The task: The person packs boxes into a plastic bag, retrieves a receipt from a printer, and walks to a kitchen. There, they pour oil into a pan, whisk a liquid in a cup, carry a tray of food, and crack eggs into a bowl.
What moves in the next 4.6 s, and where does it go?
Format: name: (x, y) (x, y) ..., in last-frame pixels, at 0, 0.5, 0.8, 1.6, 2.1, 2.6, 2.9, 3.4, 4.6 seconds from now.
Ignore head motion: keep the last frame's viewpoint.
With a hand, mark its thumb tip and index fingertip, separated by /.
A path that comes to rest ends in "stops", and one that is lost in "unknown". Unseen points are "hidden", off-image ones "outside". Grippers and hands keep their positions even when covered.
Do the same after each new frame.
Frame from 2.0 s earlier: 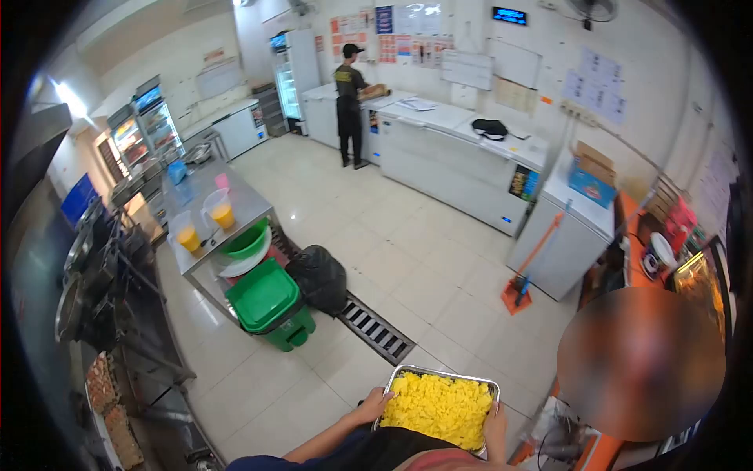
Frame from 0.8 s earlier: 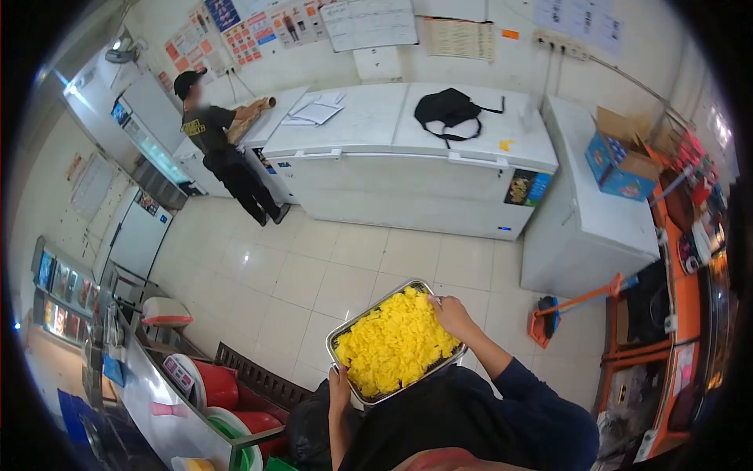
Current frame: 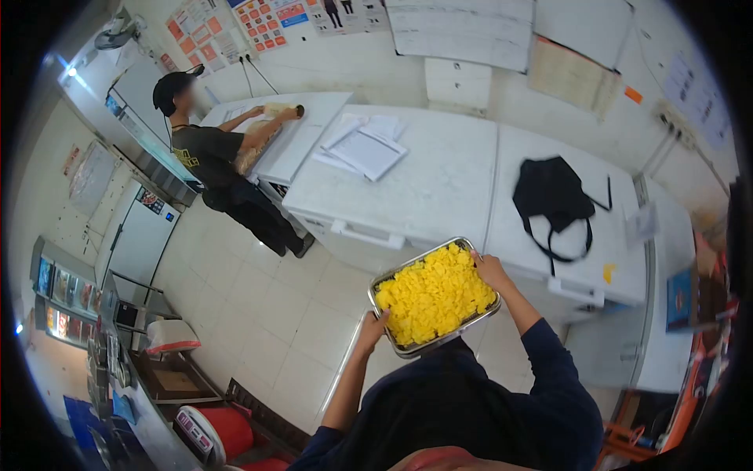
metal tray of scrambled eggs: (434, 296) (448, 211) (443, 216) hidden hidden hidden hidden hidden hidden
left hand: (387, 307)/(391, 313) (432, 235)/(433, 244) (416, 242)/(416, 249) outside outside outside outside unknown
right hand: (471, 248)/(480, 265) (448, 172)/(451, 176) (438, 175)/(444, 172) (405, 351)/(405, 347) (335, 452)/(333, 450) outside outside outside unknown

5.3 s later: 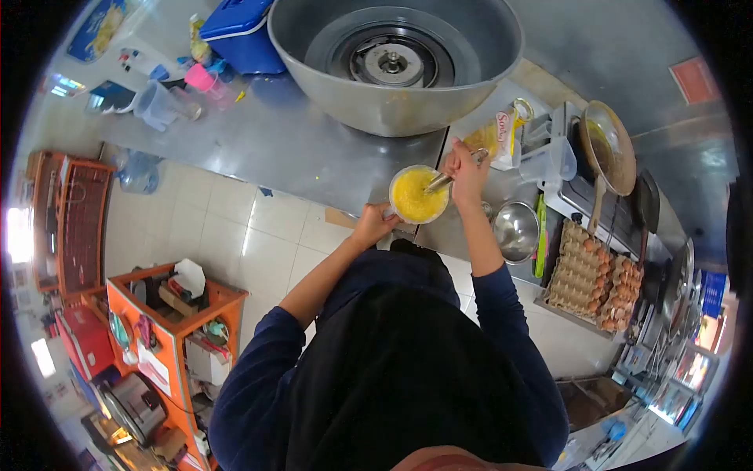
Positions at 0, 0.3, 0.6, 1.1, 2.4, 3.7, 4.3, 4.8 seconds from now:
right hand: (455, 137)/(460, 156) (473, 139)/(469, 158) (480, 140)/(473, 161) (477, 144)/(472, 168) (484, 162)/(471, 182) (462, 144)/(459, 169) (482, 153)/(464, 166) (463, 143)/(460, 161)

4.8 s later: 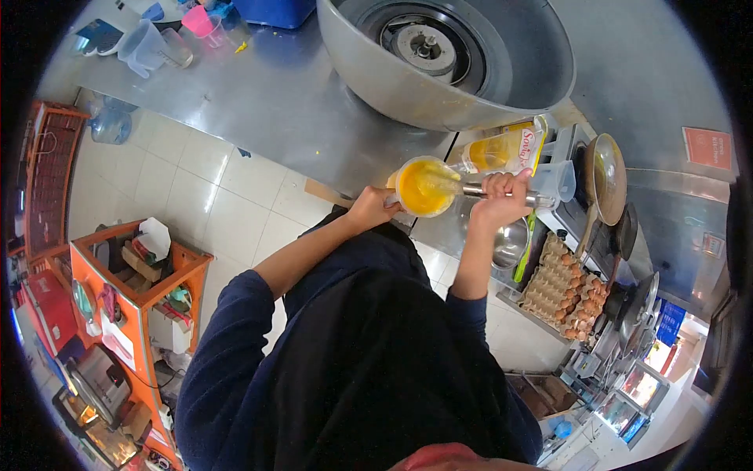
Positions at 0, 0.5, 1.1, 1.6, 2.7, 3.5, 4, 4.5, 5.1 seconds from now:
metal whisk: (473, 190) (470, 187) (449, 183) (452, 187) (460, 188) (454, 187) (448, 187) (442, 180) (493, 192)
left hand: (401, 204)/(402, 194) (402, 204)/(400, 193) (402, 201)/(401, 192) (403, 200)/(398, 192) (426, 235)/(423, 228) (419, 228)/(420, 227) (411, 230)/(414, 228) (410, 232)/(412, 225) (409, 234)/(405, 224)
right hand: (500, 161)/(493, 178) (504, 159)/(494, 176) (492, 158)/(482, 178) (497, 166)/(485, 188) (501, 160)/(495, 172) (498, 156)/(489, 179) (502, 166)/(493, 171) (477, 147)/(470, 171) (574, 169)/(550, 201)

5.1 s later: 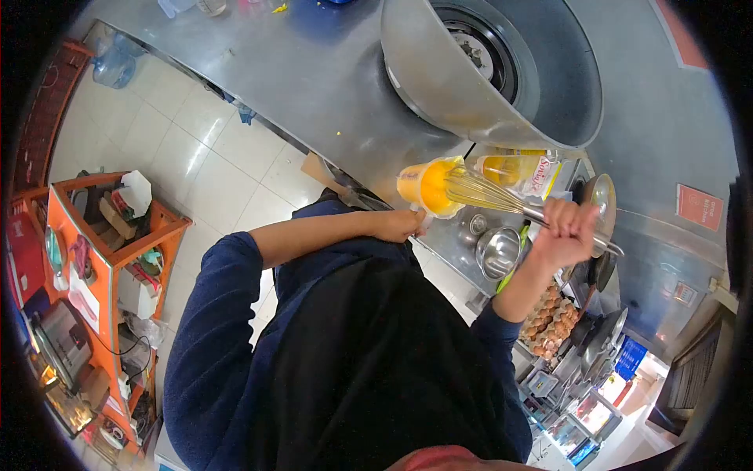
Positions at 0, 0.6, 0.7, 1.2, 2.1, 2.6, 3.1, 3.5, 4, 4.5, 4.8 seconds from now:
metal whisk: (528, 211) (484, 192) (488, 195) (490, 192) (466, 188) (452, 168) (452, 171) (443, 160) (475, 182) (481, 191) (488, 193)
left hand: (422, 232)/(418, 222) (414, 227)/(420, 220) (415, 228)/(421, 221) (410, 220)/(422, 215) (405, 222)/(415, 211) (400, 220)/(416, 208) (404, 213)/(418, 208) (402, 210)/(419, 203) (399, 211)/(416, 207) (402, 213)/(418, 208) (409, 211)/(420, 201)
right hand: (600, 207)/(575, 229) (521, 170)/(510, 191) (516, 172)/(505, 190) (524, 169)/(521, 176) (501, 169)/(492, 190) (452, 137)/(458, 157) (452, 148)/(454, 167) (425, 142)/(428, 150) (492, 156)/(489, 160) (516, 165)/(509, 180) (522, 167)/(516, 184)

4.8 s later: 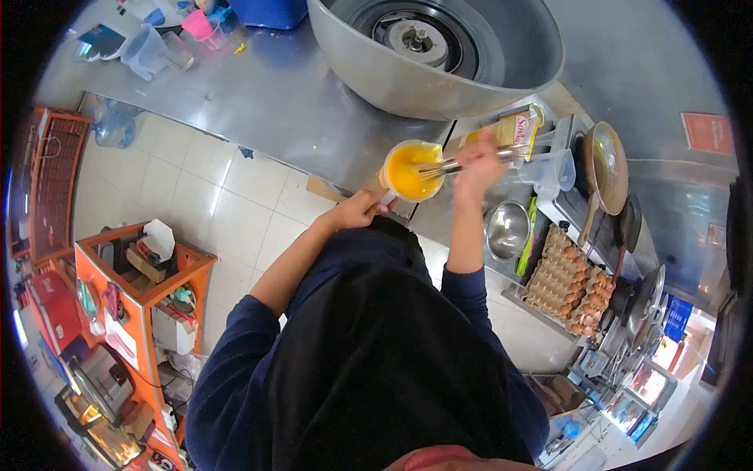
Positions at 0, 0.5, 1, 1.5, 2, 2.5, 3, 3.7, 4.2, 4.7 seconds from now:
plastic measuring cup of beaten egg: (413, 171) (410, 171) (408, 171) (395, 170) stops
brown egg: hidden hidden (566, 311) (566, 311) (572, 312) (570, 309) (577, 283) (538, 251) (520, 238) (516, 233)
brown egg: hidden hidden (571, 254) (571, 254) (577, 263) (584, 274) (562, 273) (531, 246) (517, 235) (513, 233)
left hand: (384, 204)/(394, 191) (381, 203)/(393, 197) (394, 211)/(396, 210) (518, 282)/(514, 275) (574, 260)/(581, 253) (583, 275)/(583, 265) (566, 264)/(561, 269) (539, 249)/(537, 240) (524, 246)/(523, 232) (518, 241)/(518, 225)
right hand: (481, 128)/(481, 148) (479, 124)/(477, 142) (518, 183)/(526, 179) (570, 309)/(576, 311) (572, 313)/(582, 314) (581, 314)/(576, 303) (579, 290)/(592, 283) (554, 250)/(542, 246) (523, 245)/(529, 232) (519, 242)/(529, 228)

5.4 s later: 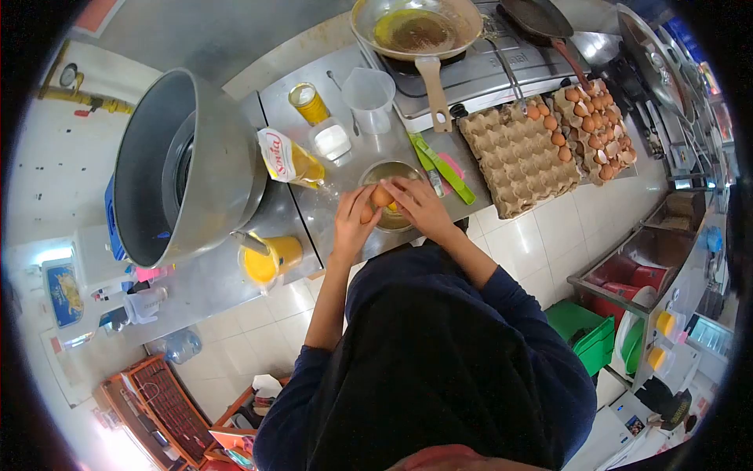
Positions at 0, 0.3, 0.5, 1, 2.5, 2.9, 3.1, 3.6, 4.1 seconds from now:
brown egg: (382, 195) (416, 186) (513, 151) (622, 149) hidden hidden hidden hidden hidden
brown egg: (366, 214) (377, 199) (376, 196) (391, 193) (391, 197) (384, 191) (383, 190) (388, 191) (391, 185)
brown egg: (565, 154) (565, 154) (565, 154) (565, 154) (413, 196) (409, 192) (407, 194) (411, 195) (417, 194)
left hand: (380, 207)/(374, 184) (399, 191)/(391, 180) (372, 179)/(382, 177) (391, 188)/(393, 184) (382, 200)/(383, 195) (386, 201)/(375, 181) (383, 201)/(371, 177) (384, 203)/(378, 177) (378, 194)/(381, 167)
right hand: (401, 202)/(387, 180) (423, 194)/(421, 174) (517, 161)/(512, 152) (610, 148)/(619, 144) (396, 205)/(394, 189) (390, 196)/(393, 177) (390, 197)/(390, 177) (395, 196)/(392, 173) (409, 191)/(400, 166)

